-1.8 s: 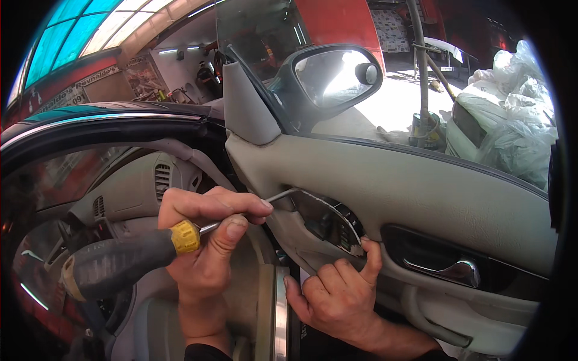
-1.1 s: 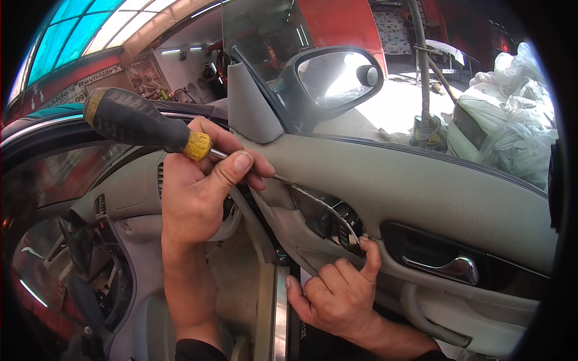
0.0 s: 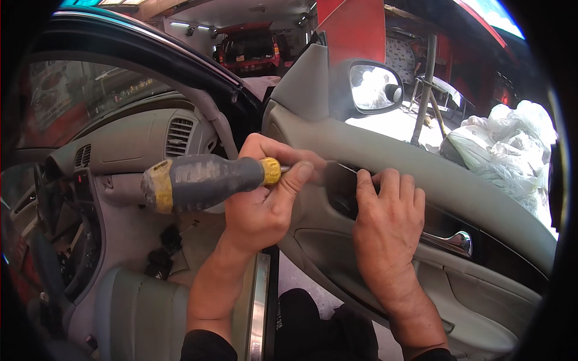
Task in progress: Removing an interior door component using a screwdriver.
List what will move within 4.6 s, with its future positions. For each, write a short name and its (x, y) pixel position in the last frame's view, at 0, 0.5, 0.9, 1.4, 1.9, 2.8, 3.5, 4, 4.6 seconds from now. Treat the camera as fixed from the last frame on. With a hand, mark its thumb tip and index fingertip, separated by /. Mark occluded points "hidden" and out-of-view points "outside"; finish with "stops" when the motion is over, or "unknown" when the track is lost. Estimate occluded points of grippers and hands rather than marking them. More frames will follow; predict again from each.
black and yellow screwdriver: (253, 173) (249, 130) (255, 89) (258, 82) (268, 78) (275, 74) (276, 74) (289, 85) (275, 94)
black door switch module: (343, 190) (344, 188) (344, 190) (346, 191) (354, 194) (354, 193) (351, 192) (354, 197) (356, 195)
left hand: (307, 159)/(293, 154) (295, 137)/(285, 135) (295, 105)/(294, 112) (296, 99)/(293, 102) (292, 93)/(288, 98) (298, 91)/(290, 95) (298, 92)/(294, 98) (317, 107)/(307, 106) (313, 115)/(304, 113)
right hand: (368, 198)/(369, 173) (371, 195)/(371, 175) (370, 194)/(370, 175) (372, 197)/(369, 175) (378, 225)/(387, 201) (380, 220)/(385, 202) (376, 219)/(380, 200) (378, 219)/(381, 199) (382, 220)/(384, 201)

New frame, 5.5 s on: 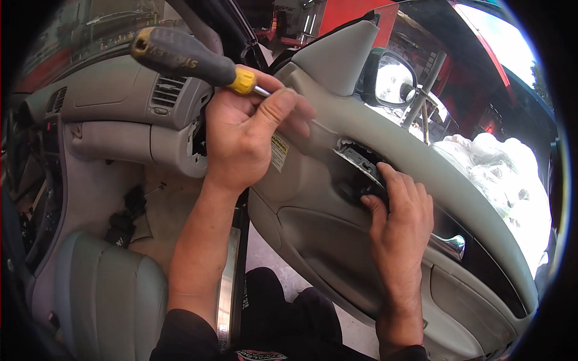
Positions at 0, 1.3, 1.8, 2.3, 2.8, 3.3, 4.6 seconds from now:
black and yellow screwdriver: (233, 77) hidden (243, 253) stops
black door switch module: (359, 177) (362, 191) (360, 193) (364, 192) (372, 193) (364, 181) (363, 197)
left hand: (282, 89)/(278, 91) (314, 203)/(358, 159) (320, 171)/(359, 163) (331, 177)/(365, 163) (364, 229)/(389, 175) (373, 217)/(392, 174) (338, 195)/(371, 175)
right hand: (372, 198)/(383, 166) (368, 238)/(375, 224) (355, 260)/(360, 250) (359, 262)/(378, 240) (380, 264)/(397, 229) (381, 267)/(400, 206) (367, 256)/(372, 238)

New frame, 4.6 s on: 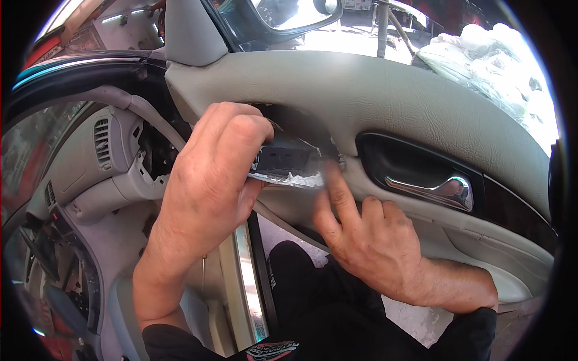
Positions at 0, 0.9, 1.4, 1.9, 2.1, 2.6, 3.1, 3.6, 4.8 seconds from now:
black door switch module: (282, 164) (241, 191) (226, 194) (193, 248) (196, 246) (203, 268) (257, 279) (292, 297) (314, 288)
left hand: (259, 172)/(264, 139) (249, 215)/(223, 202) (192, 220)/(191, 190) (204, 270)/(185, 237) (208, 269)/(186, 238) (217, 286)/(189, 266) (269, 299)/(253, 275) (257, 277)/(238, 253) (190, 249)/(184, 246)
right hand: (343, 221)/(340, 199) (251, 217)/(252, 180) (234, 235)/(248, 182) (249, 246)/(247, 198) (280, 177)/(284, 146) (285, 163)/(303, 148) (249, 286)/(249, 260) (289, 290)/(282, 281) (314, 271)/(301, 276)

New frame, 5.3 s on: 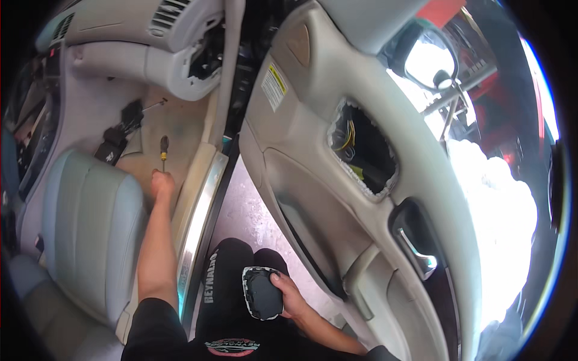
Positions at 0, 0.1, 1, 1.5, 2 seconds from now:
black and yellow screwdriver: (163, 156) (170, 152) outside hidden hidden
black door switch module: (263, 293) (267, 290) outside hidden outside
left hand: (163, 170)/(161, 174) (174, 169)/(174, 174) outside unknown
right hand: (270, 273)/(255, 270) (274, 274)/(263, 265) outside outside (448, 340)/(458, 324)

